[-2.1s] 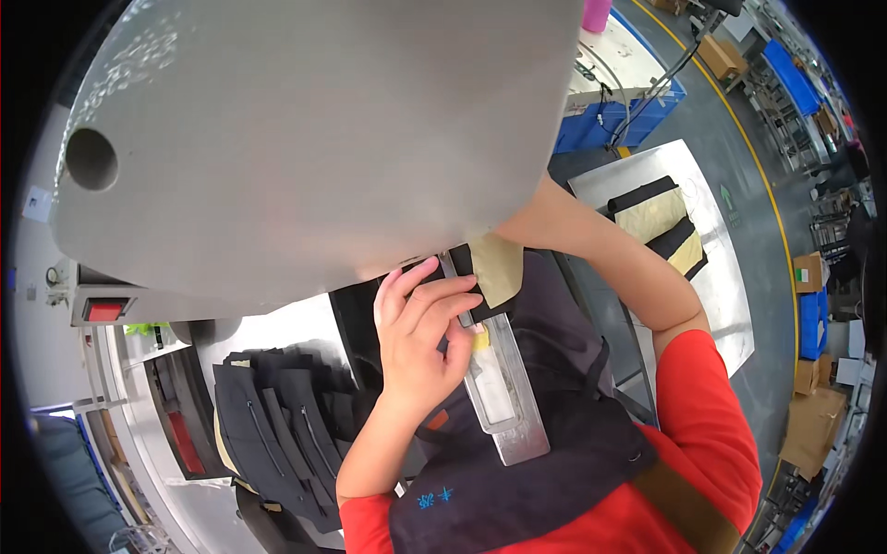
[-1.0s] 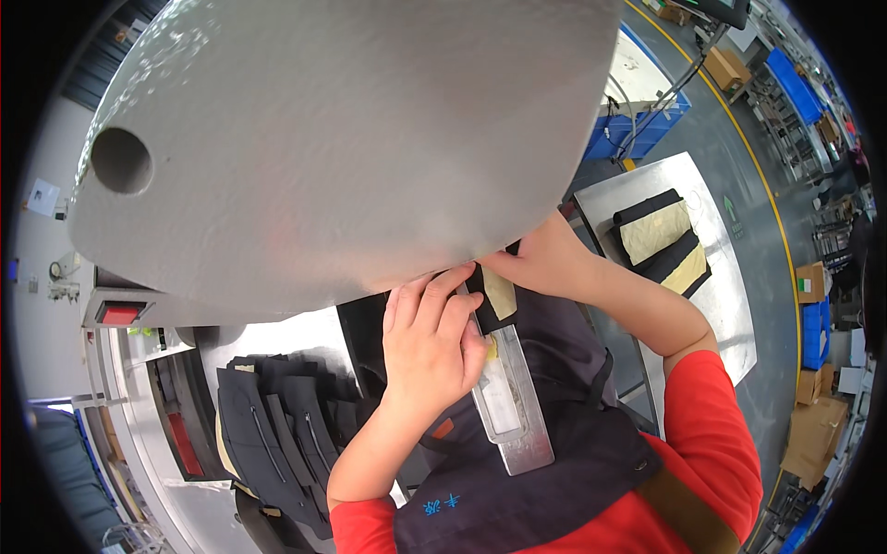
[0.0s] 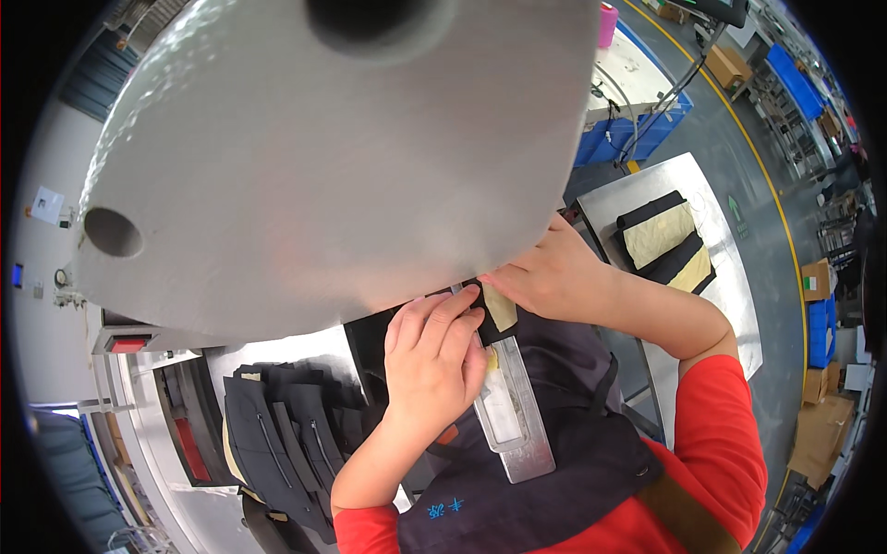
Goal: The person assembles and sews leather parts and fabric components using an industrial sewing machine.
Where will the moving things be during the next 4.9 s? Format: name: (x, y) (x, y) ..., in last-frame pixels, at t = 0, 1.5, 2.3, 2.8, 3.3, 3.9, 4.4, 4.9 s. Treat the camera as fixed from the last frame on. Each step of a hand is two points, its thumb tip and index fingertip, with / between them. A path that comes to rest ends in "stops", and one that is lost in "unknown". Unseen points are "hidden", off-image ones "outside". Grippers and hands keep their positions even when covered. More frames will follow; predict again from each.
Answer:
black fabric piece with pale yellow panel: (495, 309) (481, 280) (479, 282) (454, 291) (429, 300) (480, 302) (493, 317) (507, 447)
sliding metal sewing guide with yellow tape: (492, 360) (485, 344) (481, 335) (465, 293) (461, 281) (492, 379) (509, 392) (509, 392)
left hand: (466, 334)/(477, 316) (464, 345)/(469, 325) (458, 344)/(468, 321) (439, 299)/(443, 281) (435, 282)/(434, 269) (465, 387)/(477, 369) (463, 373)/(464, 383) (463, 502)/(462, 505)
right hand: (498, 277)/(480, 254) (514, 324)/(490, 317) (511, 326)/(493, 308) (495, 276)/(480, 263) (491, 261)/(480, 249) (518, 351)/(501, 344) (526, 355)/(531, 354) (573, 463)/(567, 464)

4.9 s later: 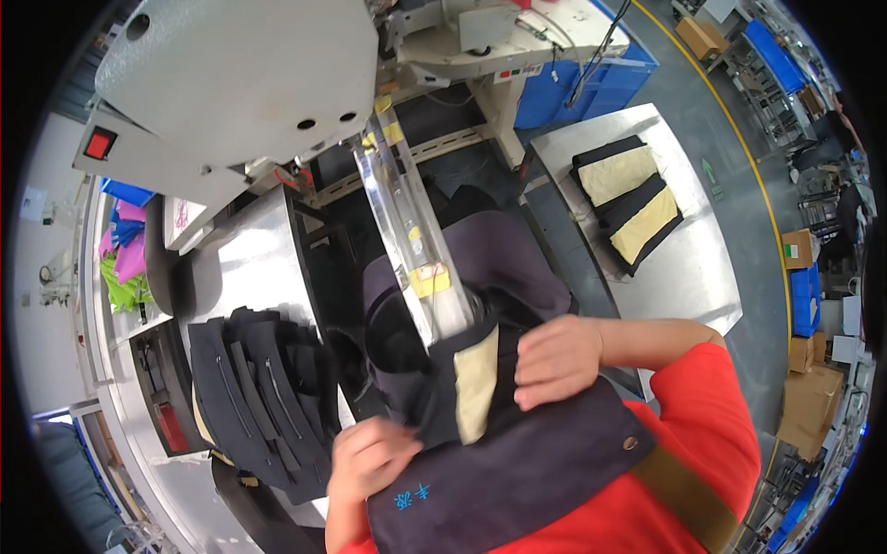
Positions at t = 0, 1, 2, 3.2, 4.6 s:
black fabric piece with pale yellow panel: (455, 377) (388, 379) (481, 276) (536, 253) (552, 234)
left hand: (415, 444)/(411, 445) (409, 418)/(409, 411) (466, 293)/(470, 289) (518, 271)/(526, 253) (533, 265)/(544, 270)
right hand: (529, 395)/(519, 393) (472, 231)/(474, 227) (532, 35)/(527, 24) (539, 217)/(562, 204) (539, 183)/(568, 175)

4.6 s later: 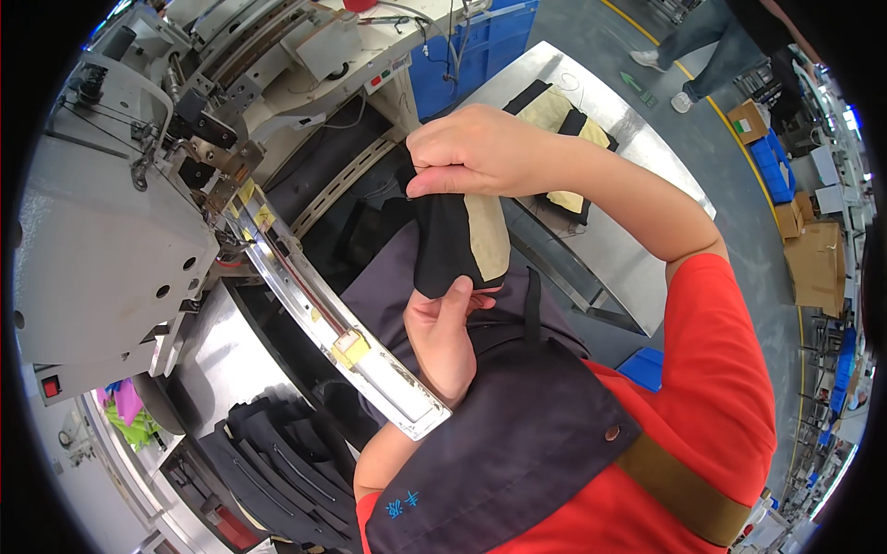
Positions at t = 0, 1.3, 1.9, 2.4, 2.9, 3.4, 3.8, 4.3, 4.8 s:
black fabric piece with pale yellow panel: (459, 238) (495, 293) (493, 301) (483, 301) (480, 296) (458, 226) (461, 254) (404, 243) (442, 284)
left hand: (456, 274)/(470, 273) (476, 289)/(465, 285) (476, 299)/(455, 301) (476, 305)/(456, 305) (465, 298)/(442, 295) (461, 308)/(442, 294) (457, 305)/(460, 263) (414, 296)/(405, 245) (424, 309)/(425, 296)
right hand: (414, 199)/(450, 170) (492, 276)/(479, 265) (495, 291)/(490, 286) (488, 296)/(491, 293) (486, 273)/(488, 273) (489, 183)/(476, 189) (468, 214)/(455, 215) (458, 266)/(425, 226) (426, 247)/(407, 239)

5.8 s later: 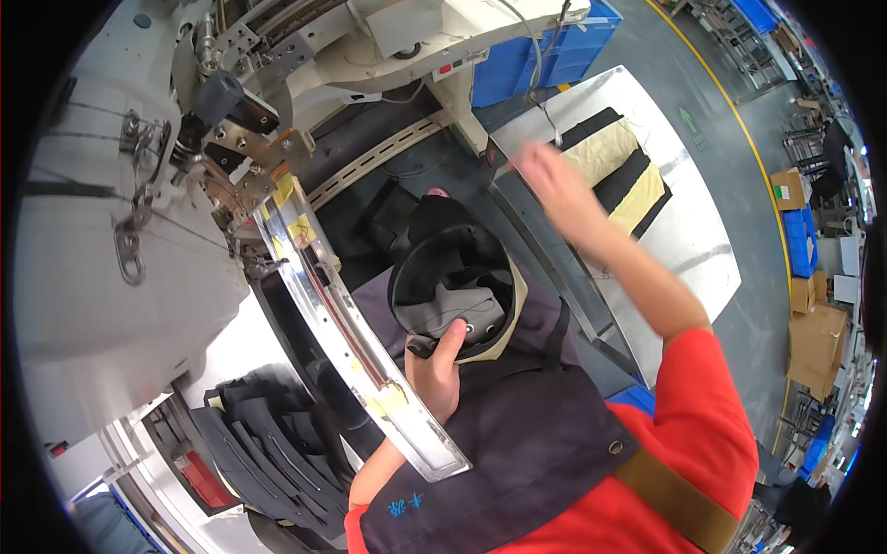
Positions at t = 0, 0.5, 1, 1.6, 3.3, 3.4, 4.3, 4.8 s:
black fabric piece with pale yellow panel: (455, 291) (441, 301) (441, 304) (448, 313) stops
metal thread snips: hidden (505, 324) (505, 329) (495, 333) (501, 347) (498, 348) (499, 344) (492, 345)
left hand: (458, 322)/(451, 290) (452, 347)/(443, 323) (471, 349)/(460, 322) (474, 350)/(450, 330) (458, 350)/(419, 329) (459, 350)/(421, 328) (447, 353)/(439, 325) (450, 355)/(431, 329)
right hand: (522, 161)/(519, 156) (500, 337)/(514, 311) (501, 340)/(515, 317) (491, 346)/(503, 327) (498, 350)/(513, 334) (495, 355)/(509, 339) (491, 358)/(504, 335) (488, 356)/(501, 337)

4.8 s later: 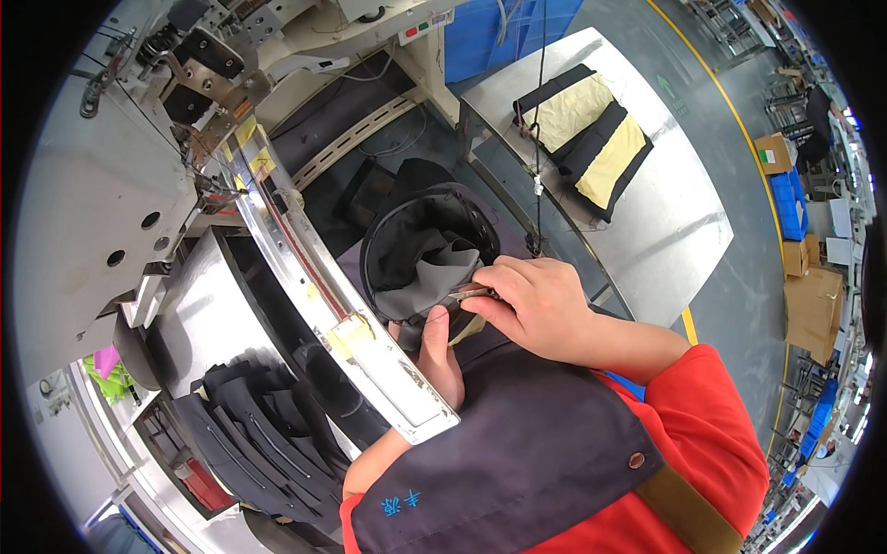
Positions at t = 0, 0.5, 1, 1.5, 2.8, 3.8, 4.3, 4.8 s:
metal thread snips: (474, 291) (472, 286) (460, 302) (462, 297) (462, 295) (459, 309) (459, 315) (462, 319)
left hand: (430, 307)/(410, 285) (436, 307)/(421, 287) (417, 305)/(433, 291) (427, 311)/(438, 288) (441, 312)/(438, 296) (452, 322)/(453, 303) stops
right hand: (471, 304)/(483, 280) (459, 301)/(475, 281) (453, 317)/(464, 293) (462, 310)/(471, 285) (457, 307)/(464, 295) (455, 322)/(464, 297) (459, 329)/(464, 300) (465, 334)/(471, 303)

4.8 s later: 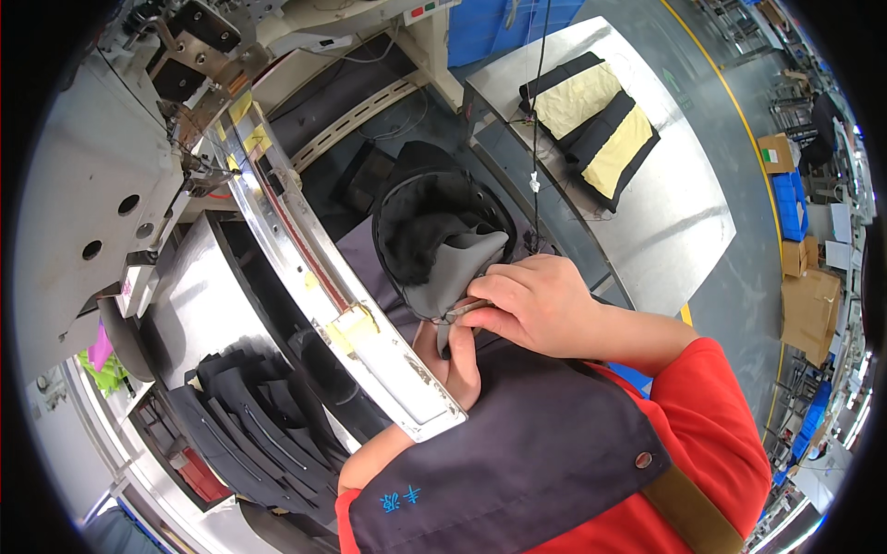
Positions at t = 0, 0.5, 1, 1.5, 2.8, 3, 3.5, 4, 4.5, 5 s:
black fabric piece with pale yellow panel: (442, 247) (446, 246) (451, 241) (449, 244) (445, 244) (445, 244) (438, 252) (437, 248) (433, 247) (468, 247)
metal thread snips: (467, 307) (469, 309) (467, 308) (477, 302) (472, 301) (472, 300) (481, 283) (477, 281) (482, 278) (498, 318)
left hand: (458, 317)/(460, 297) (463, 319)/(469, 299) (465, 319)/(468, 301) (456, 310)/(464, 293) (456, 312)/(462, 294) (455, 312)/(462, 294) (442, 310)/(436, 294) (432, 307)/(441, 294) (438, 307)/(444, 289) (470, 327)/(475, 307)
right hand: (470, 323)/(478, 292) (472, 325)/(481, 294) (469, 325)/(481, 300) (473, 320)/(485, 291) (466, 316)/(477, 292) (465, 314)/(476, 291) (472, 296)/(481, 280) (470, 295)/(486, 271) (465, 298)/(479, 278) (506, 323)/(466, 300)

